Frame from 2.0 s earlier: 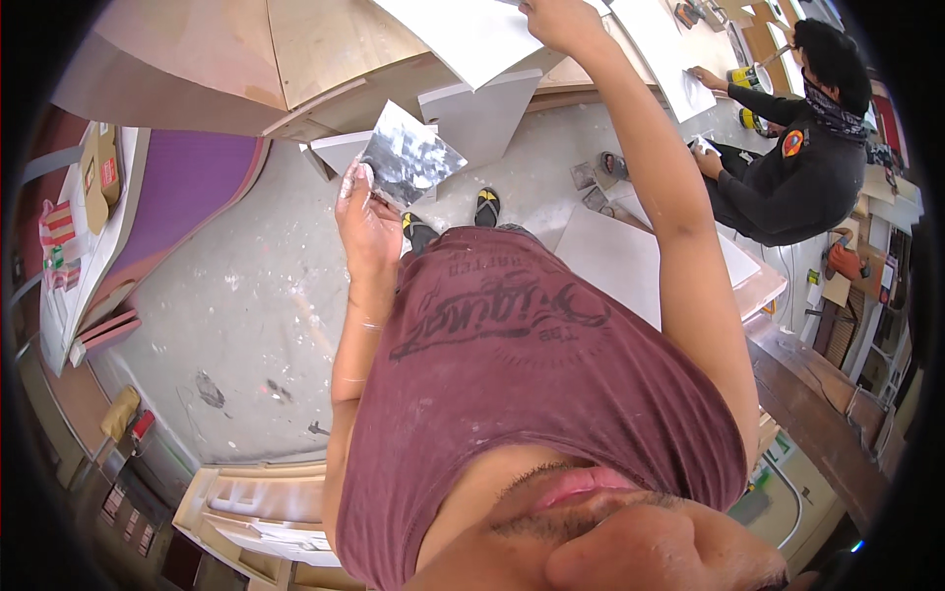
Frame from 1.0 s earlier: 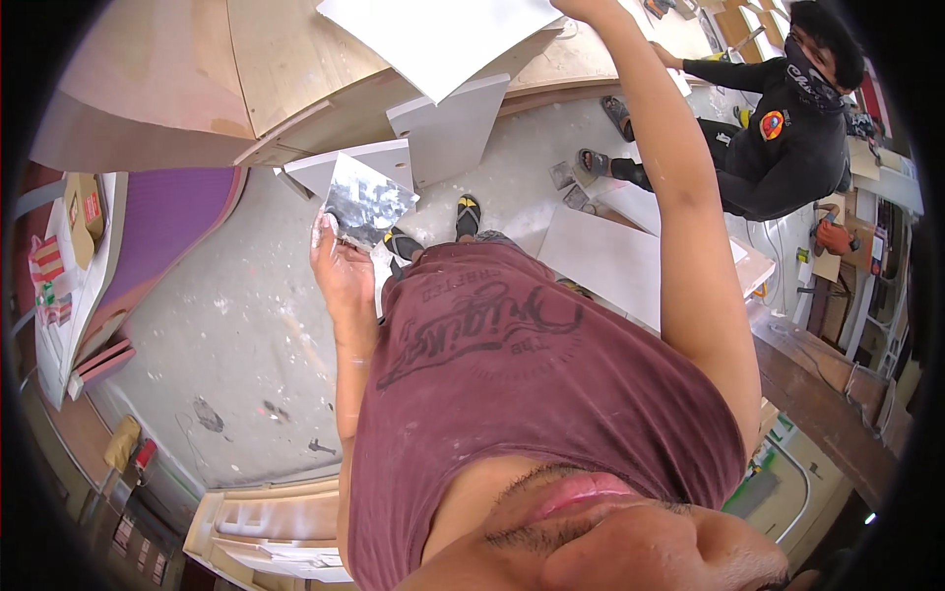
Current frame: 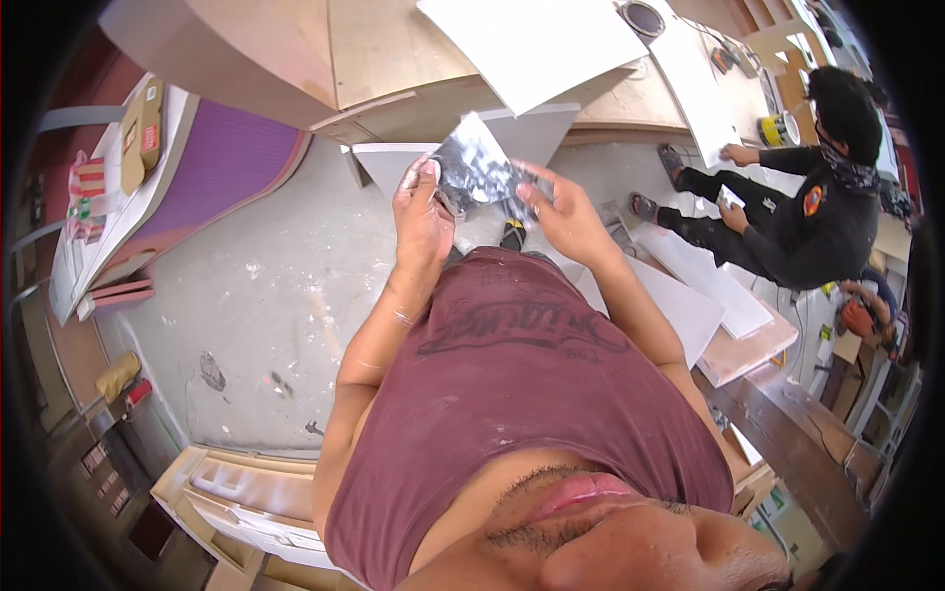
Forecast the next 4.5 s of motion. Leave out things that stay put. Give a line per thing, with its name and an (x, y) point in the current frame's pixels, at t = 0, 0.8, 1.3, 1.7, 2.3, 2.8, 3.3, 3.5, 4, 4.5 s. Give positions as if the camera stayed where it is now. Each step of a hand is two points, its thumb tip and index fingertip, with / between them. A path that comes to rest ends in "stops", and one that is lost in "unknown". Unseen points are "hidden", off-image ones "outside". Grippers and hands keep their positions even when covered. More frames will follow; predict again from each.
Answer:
putty-smeared metal scraper blade: (472, 160) (486, 202) (462, 150) (440, 159) (486, 149) (467, 141) (491, 205) (485, 191) (458, 212) (430, 188)
putty-smeared metal scraper blade: (523, 189) (535, 142) (521, 135) (542, 140) (559, 139) (536, 168) (539, 170) (567, 152) (521, 161) (499, 172)
left hand: (428, 163)/(438, 152) (452, 195)/(453, 175) (427, 156)/(424, 147) (418, 159)/(417, 147) (461, 150)/(456, 133) (438, 144)/(433, 128) (474, 198)/(473, 179) (461, 196)/(458, 179) (475, 199)/(498, 209) (409, 180)/(427, 180)
right hand: (527, 185)/(516, 162) (551, 129)/(549, 115) (528, 152)/(525, 122) (553, 133)/(555, 120) (574, 149)/(534, 132) (527, 194)/(530, 208) (547, 163)/(545, 149) (579, 141)/(574, 130) (519, 151)/(527, 137) (502, 181)/(507, 153)

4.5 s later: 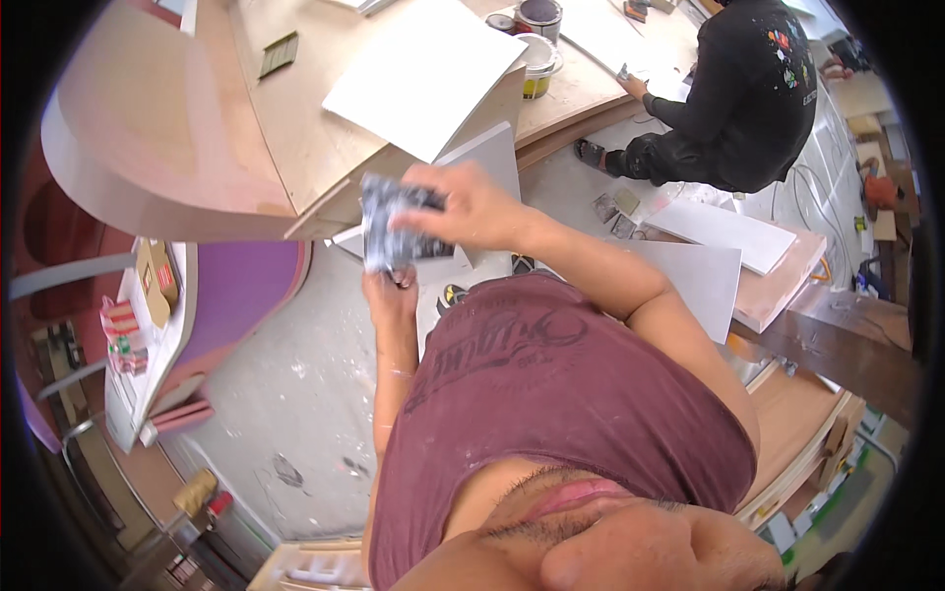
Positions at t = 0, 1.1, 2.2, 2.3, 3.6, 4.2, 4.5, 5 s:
putty-smeared metal scraper blade: (384, 251) (491, 226) (374, 252) (357, 259) (370, 221) (342, 228) (329, 229) (326, 223)
putty-smeared metal scraper blade: (402, 219) (538, 209) (614, 393) (617, 411) (533, 56) (496, 79) (478, 98) (463, 107)
white rectangular panel: (424, 74) (424, 74) (424, 74) (424, 74) (398, 56) (387, 64) (375, 73) (368, 77)
left hand: (365, 251)/(379, 245) (466, 214)/(467, 210) (367, 237)/(376, 240) (367, 227)/(379, 235) (346, 181)/(362, 155) (323, 195)/(338, 162) (313, 197)/(327, 168) (311, 191)/(320, 167)
right hand: (403, 225)/(406, 200) (554, 191)/(553, 195) (622, 403)/(621, 406) (629, 420)/(633, 421) (523, 40)/(504, 53) (493, 49)/(492, 69) (475, 63)/(473, 82) (460, 81)/(464, 99)

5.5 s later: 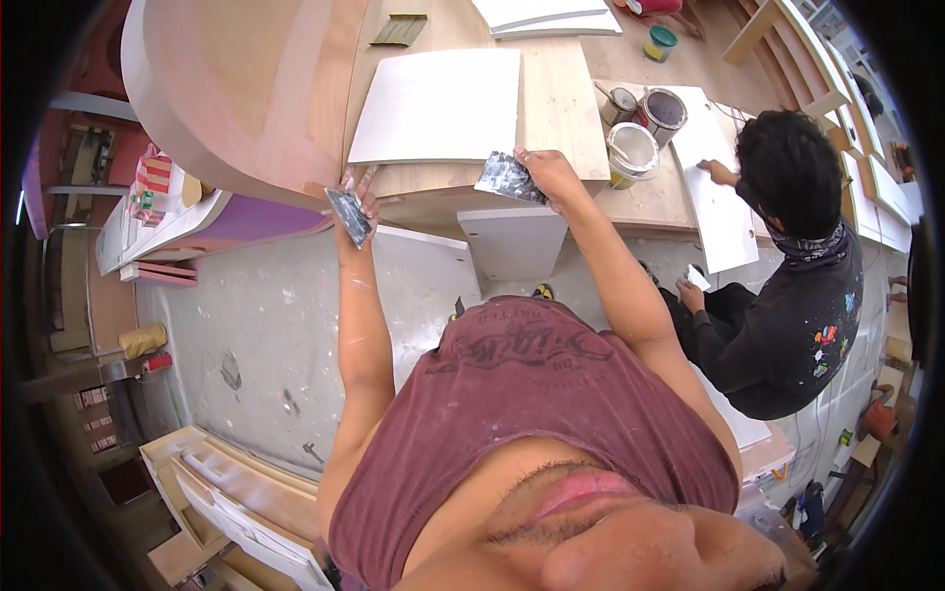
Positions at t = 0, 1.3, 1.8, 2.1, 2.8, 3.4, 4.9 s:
putty-smeared metal scraper blade: (349, 214) (354, 137) (347, 184) (346, 279) (393, 262) (410, 315) (503, 282)
putty-smeared metal scraper blade: (509, 177) (483, 80) (481, 100) (496, 195) (559, 280) (532, 291) (483, 216)
white rectangular panel: (440, 106) (418, 54) (393, 75) stops
white rectangular panel: (539, 12) (539, 12) (539, 12) (539, 12) (539, 12) (539, 12) (519, 7)
left hand: (341, 183)/(355, 167) (349, 117)/(355, 119) (344, 155)/(365, 140) (341, 251)/(364, 234) (398, 228)/(426, 222) (413, 282)/(434, 275) (479, 234)/(485, 238)
right hand: (515, 149)/(517, 174) (485, 60)/(486, 76) (483, 81)/(489, 84) (502, 162)/(498, 165) (572, 258)/(567, 252) (541, 266)/(537, 261) (574, 3)/(583, 7)

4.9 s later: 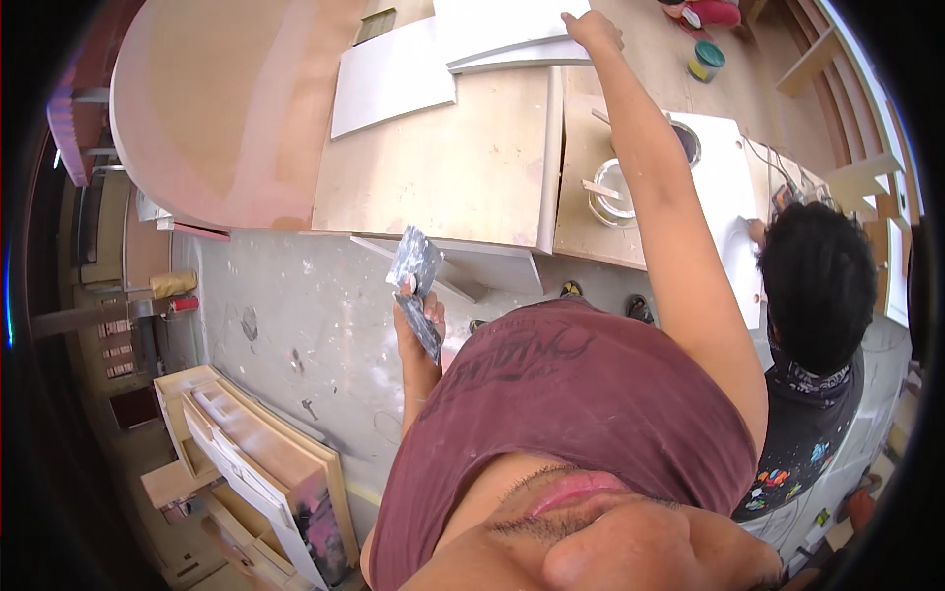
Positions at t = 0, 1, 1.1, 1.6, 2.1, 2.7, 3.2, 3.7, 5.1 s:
putty-smeared metal scraper blade: (421, 325) (382, 354) (375, 351) (364, 302) (360, 299) (391, 288) (461, 271) (392, 323) (445, 298)
putty-smeared metal scraper blade: (415, 262) (363, 295) (359, 292) (370, 241) (380, 237) (414, 209) (479, 184) (535, 122) (498, 239)
white rectangular panel: (509, 24) (491, 122) (489, 143) (477, 207) (430, 205) stops
left hand: (405, 279)/(415, 281) (364, 313)/(372, 312) (358, 314)/(366, 312) (360, 257)/(370, 261) (367, 249)/(376, 259) (389, 228)/(411, 230) (462, 209)/(478, 229) (374, 279)/(388, 279) (424, 271)/(441, 268)
right hand: (571, 19)/(587, 22) (592, 149)/(586, 140) (590, 182)/(583, 172) (532, 281)/(531, 272) (503, 270)/(514, 249) (546, 215)/(539, 206) (503, 199)/(497, 171) (529, 99)/(533, 80) (477, 235)/(481, 213)

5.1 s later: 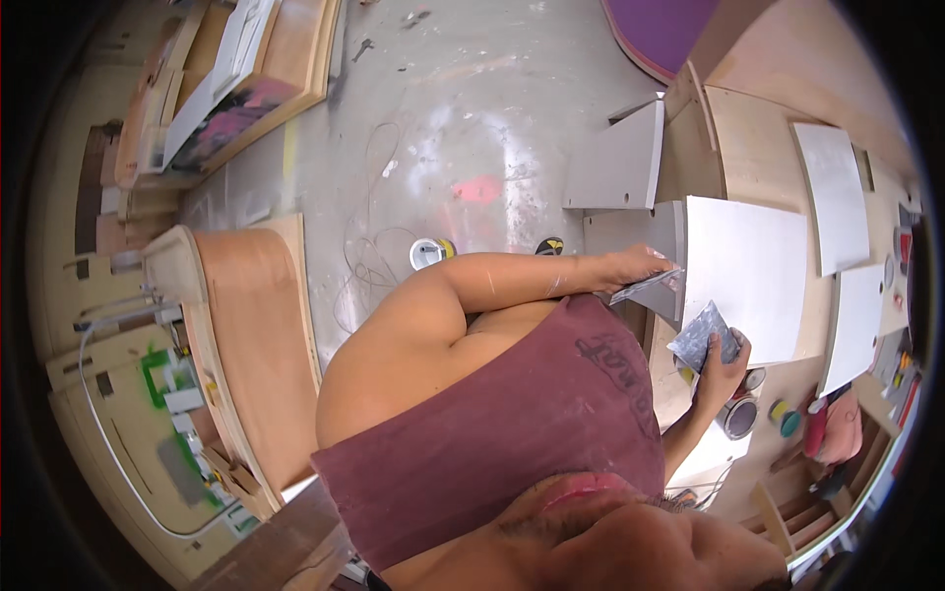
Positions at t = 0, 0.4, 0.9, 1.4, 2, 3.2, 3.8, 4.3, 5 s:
putty-smeared metal scraper blade: (644, 287) (580, 237) (568, 248) (809, 278) hidden hidden hidden hidden hidden
putty-smeared metal scraper blade: (703, 338) (749, 316) (748, 303) (748, 303) (748, 303) hidden hidden hidden hidden
left hand: (677, 266)/(675, 277) (589, 206)/(596, 221) (538, 236)/(541, 231) (488, 195)/(496, 197) (389, 270)/(403, 274) (406, 262)/(420, 265) (346, 147)/(348, 147) (441, 50)/(441, 56) (412, 79)/(415, 84)
right hand: (716, 331)/(731, 328) (762, 317)/(772, 318) (605, 276)/(618, 249) (808, 286)/(816, 297) (645, 115)/(652, 105) (519, 51)/(520, 50) (542, 148)/(553, 152) (437, 290)/(443, 292) (481, 270)/(482, 270)

